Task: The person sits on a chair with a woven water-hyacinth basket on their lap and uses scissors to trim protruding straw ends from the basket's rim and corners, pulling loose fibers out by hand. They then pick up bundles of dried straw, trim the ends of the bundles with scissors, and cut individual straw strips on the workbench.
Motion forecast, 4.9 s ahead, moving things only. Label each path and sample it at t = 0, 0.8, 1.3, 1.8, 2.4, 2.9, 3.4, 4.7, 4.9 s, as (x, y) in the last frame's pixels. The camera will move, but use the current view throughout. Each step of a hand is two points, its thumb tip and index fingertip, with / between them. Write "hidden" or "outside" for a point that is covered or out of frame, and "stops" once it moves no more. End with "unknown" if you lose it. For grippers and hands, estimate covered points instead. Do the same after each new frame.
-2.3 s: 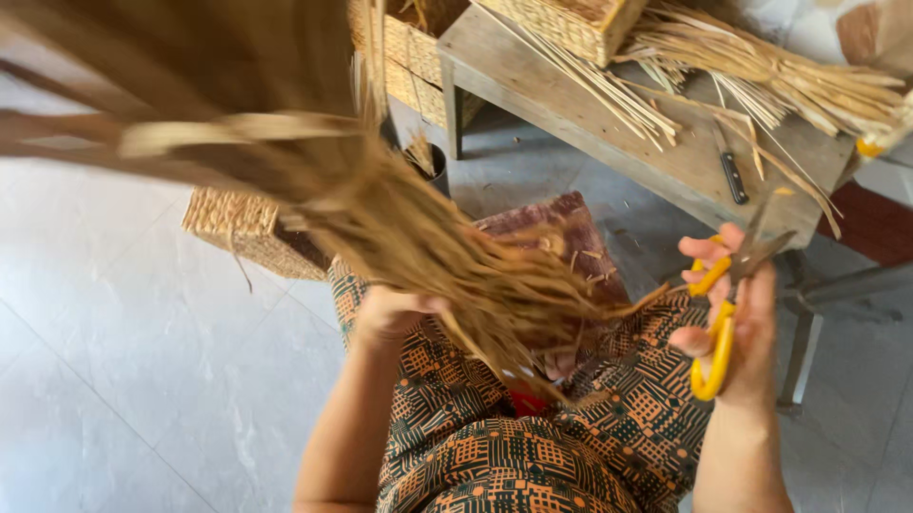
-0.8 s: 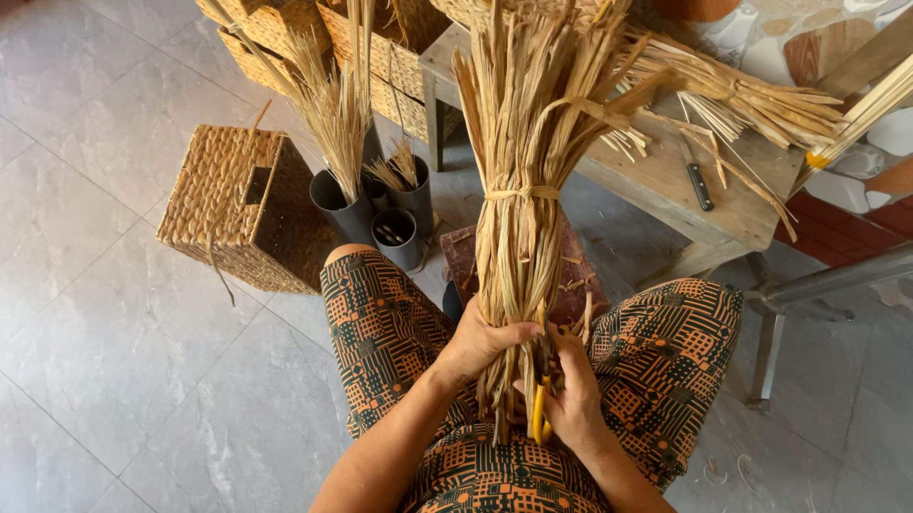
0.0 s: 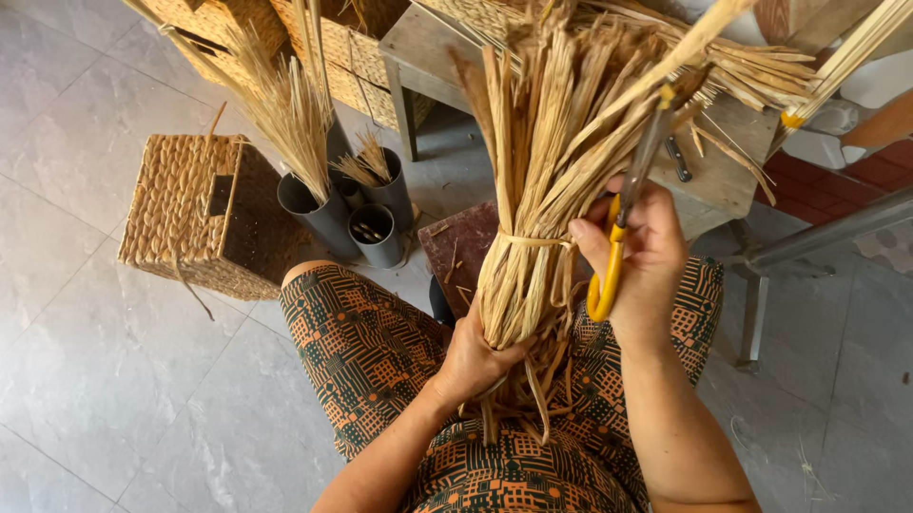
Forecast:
yellow-handled scissors: (622, 221) (634, 251) (619, 259) (787, 174) (599, 264) (598, 248) (618, 232) (607, 256) (603, 271)
large bundle of dried straw: (535, 235) (524, 241) (539, 250) (545, 250) (533, 242) (533, 244) (534, 247) (536, 267) (535, 279)
knotted straw tie: (539, 241) (534, 242) (549, 260) (566, 255) (554, 245) (560, 240) (551, 246) (537, 279) (536, 289)
left hand: (532, 343)/(509, 283) (521, 291)/(525, 232) (520, 317)/(532, 242) (493, 346)/(532, 295) (477, 332)/(550, 305) (511, 336)/(558, 316) (510, 343)/(559, 318) (548, 333)/(556, 280) (538, 347)/(559, 291)
right hand: (578, 223)/(608, 187) (600, 252)/(627, 222) (586, 249)/(611, 218) (761, 145)/(807, 127) (570, 252)/(593, 221) (578, 236)/(602, 213) (589, 234)/(614, 211) (616, 205)/(638, 188) (615, 220)/(630, 205)

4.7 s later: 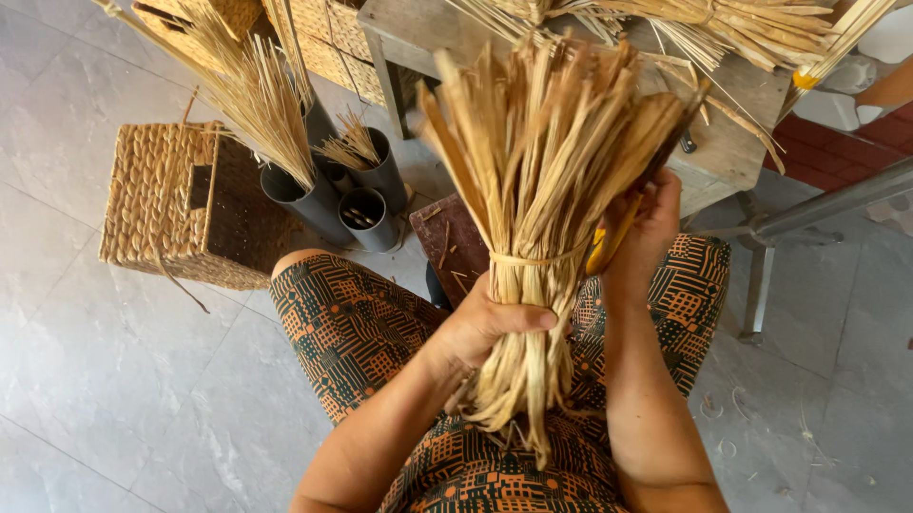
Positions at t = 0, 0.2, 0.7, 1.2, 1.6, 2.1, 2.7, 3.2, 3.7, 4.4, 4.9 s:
yellow-handled scissors: (606, 235) (603, 250) (721, 211) (898, 424) (864, 381) (783, 315) (682, 240) (607, 236) (582, 224) (583, 229) (581, 232)
large bundle of dried straw: (532, 249) (532, 261) (324, 291) (191, 353) (201, 330) (441, 100) (501, 163) (502, 198) (496, 184) stops
woven basket with yellow rim: (516, 9) (516, 9) (516, 9) (516, 9) (516, 9) (516, 9) (516, 9) (516, 9) outside outside outside
knotted straw tie: (535, 259) (535, 269) (645, 207) (864, 364) (753, 326) hidden hidden hidden hidden hidden hidden
left hand: (545, 319)/(553, 262) (534, 334)/(556, 275) (342, 345)/(353, 306) (106, 378)/(96, 312) (117, 347)/(105, 282) (330, 144)/(367, 90) (491, 154)/(480, 153) (486, 227)/(474, 251) (511, 25)/(475, 31) (498, 46)/(493, 42) unknown
right hand: (615, 181)/(638, 163) (615, 196)/(630, 180) (696, 209)/(724, 199) (901, 373)/outside (831, 370)/(857, 361) (737, 327)/(783, 277) (652, 239)/(682, 203) (584, 239)/(599, 212) (562, 222)/(575, 198) (566, 230)/(573, 207) (562, 234)/(572, 212)

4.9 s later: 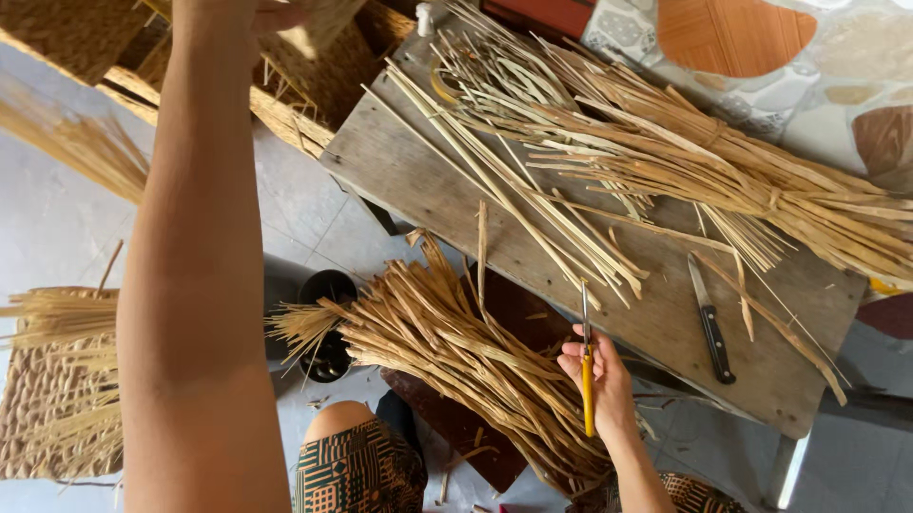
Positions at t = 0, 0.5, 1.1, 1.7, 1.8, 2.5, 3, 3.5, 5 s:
yellow-handled scissors: (586, 359) (575, 363) (576, 349) (608, 359) (613, 365) (622, 378) (615, 378) (630, 376) (636, 372)
woven basket with yellow rim: (364, 43) (303, 39) outside stops
tied bundle of tan straw: (756, 197) (756, 197) (756, 197) (727, 111) (739, 118) (777, 136) (765, 133) (819, 170) (819, 170)
tied bundle of tan straw: (699, 128) (699, 128) (699, 128) (699, 128) (699, 128) (699, 128) (747, 181) (789, 198) (789, 198)
bundle of pale greenish straw: (528, 93) (528, 93) (528, 93) (528, 93) (528, 93) (528, 93) (529, 82) (549, 80) (549, 80)
bunch of thin pale sticks: (506, 192) (506, 192) (506, 192) (506, 192) (506, 192) (506, 192) (506, 192) (501, 191) (610, 123)
right hand: (564, 360)/(578, 330) (554, 360)/(567, 330) (552, 348)/(569, 317) (598, 352)/(597, 327) (602, 356)/(601, 331) (611, 371)/(610, 346) (605, 372)/(605, 347) (618, 371)/(617, 346) (625, 365)/(627, 342)

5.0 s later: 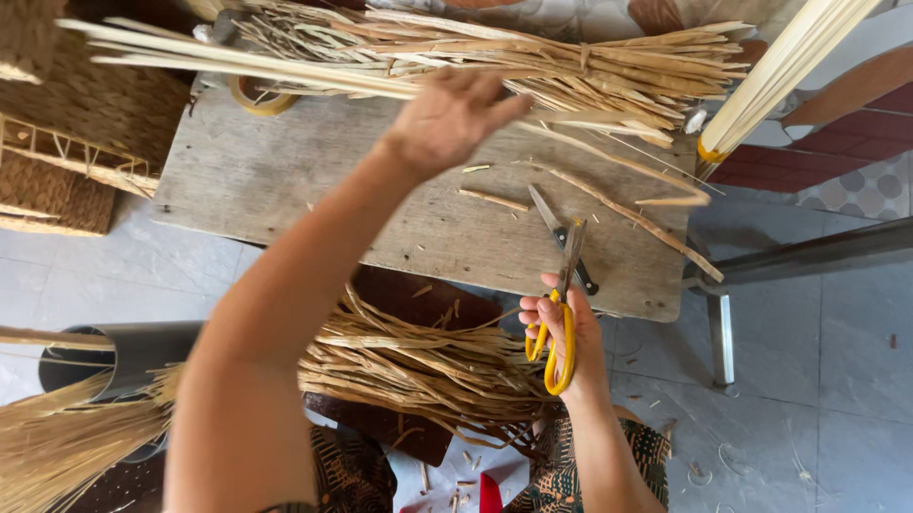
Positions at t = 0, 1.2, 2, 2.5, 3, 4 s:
yellow-handled scissors: (559, 304) (567, 303) (578, 290) (485, 296) (507, 270) (493, 317)
bunch of thin pale sticks: (385, 86) (514, 164) (541, 128) stops
left hand: (475, 119)/(523, 101) (485, 173)/(494, 157) (464, 201)/(470, 174) (383, 396)/(388, 381) (513, 432)/(513, 429) (530, 476)/(519, 473)
right hand: (545, 301)/(546, 279) (555, 302)/(554, 281) (566, 288)/(566, 267) (488, 296)/(481, 266) (499, 276)/(497, 246) (491, 324)/(477, 299)

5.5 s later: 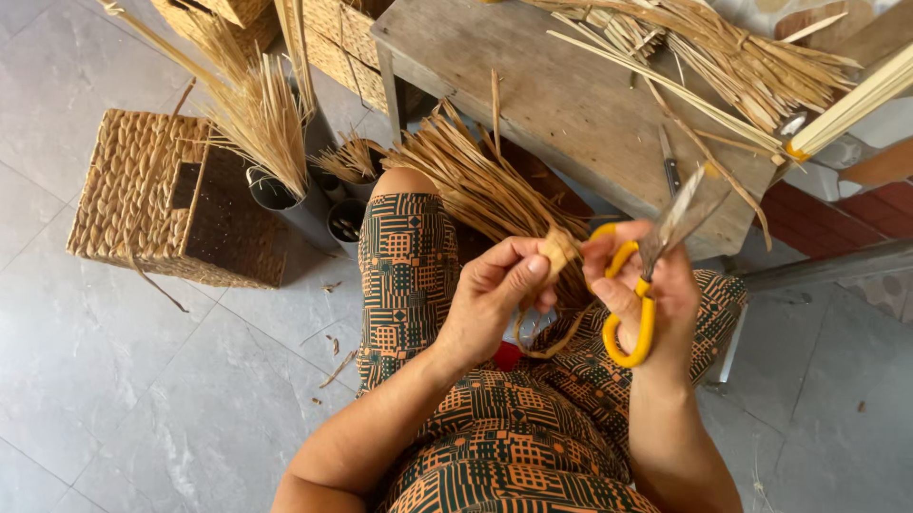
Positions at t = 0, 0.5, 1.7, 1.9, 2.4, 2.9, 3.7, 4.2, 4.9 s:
yellow-handled scissors: (645, 268) (640, 245) (602, 312) (509, 339) (559, 334) (536, 377) (562, 328) (504, 294) (763, 244)
long flat straw strip: (556, 285) (555, 278) (524, 312) (476, 316) (427, 409) (476, 378) (444, 397) (453, 406) (593, 242)
left hand: (539, 261)/(555, 257) (559, 293)/(548, 270) (516, 268)/(518, 258) (447, 253)/(462, 238) (298, 261)/(313, 255) (497, 278)/(517, 269) (476, 279)/(479, 242) (451, 269)/(491, 216) (414, 280)/(431, 266)
right hand: (598, 284)/(622, 237) (592, 266)/(612, 217) (561, 347)/(569, 291) (483, 351)/(490, 312) (539, 323)/(542, 307) (504, 396)/(511, 348) (529, 345)/(544, 296) (465, 329)/(485, 274) (718, 239)/(756, 212)

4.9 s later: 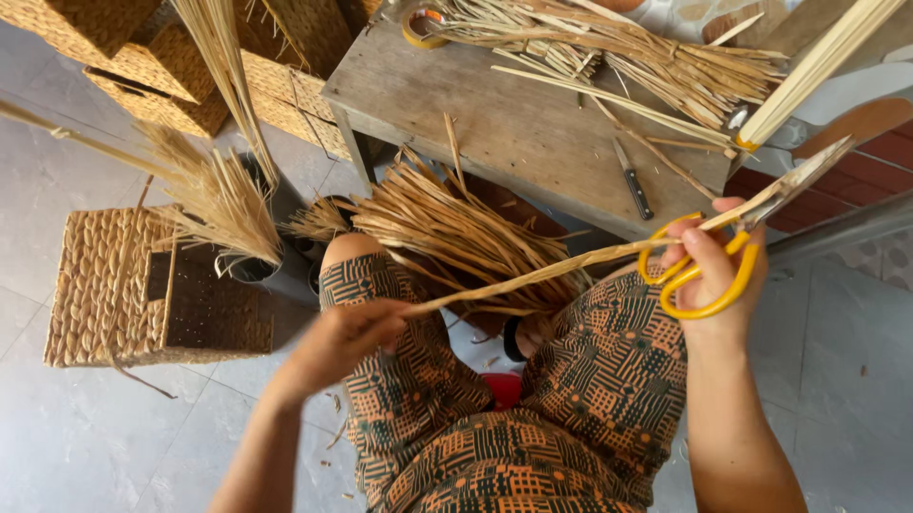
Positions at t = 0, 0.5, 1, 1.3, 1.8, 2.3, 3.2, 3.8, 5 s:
yellow-handled scissors: (735, 235) (677, 146) (644, 213) (661, 228) (683, 241) (728, 222) (687, 180) (605, 268) (597, 307)
long flat straw strip: (571, 265) (507, 85) (479, 105) (472, 113) (477, 65) (483, 71) stops
thin brown straw strip: (455, 154) (455, 154) (455, 154) (455, 154) (455, 154) (455, 154) (466, 127) (527, 271) (541, 247)
left hand: (404, 326)/(419, 308) (428, 100)/(416, 52) (410, 165)/(396, 145) (392, 166)/(384, 145) (391, 93)/(391, 87) (409, 128)/(397, 123) (458, 88)/(463, 81) (527, 232)/(550, 221) (541, 254)/(547, 249)
right hand: (691, 236)/(722, 205) (655, 134)/(680, 120) (622, 220)/(653, 195) (649, 226)/(667, 209) (663, 245)/(692, 230) (702, 218)/(727, 213) (664, 184)/(685, 161) (571, 279)/(601, 234) (567, 330)/(575, 280)

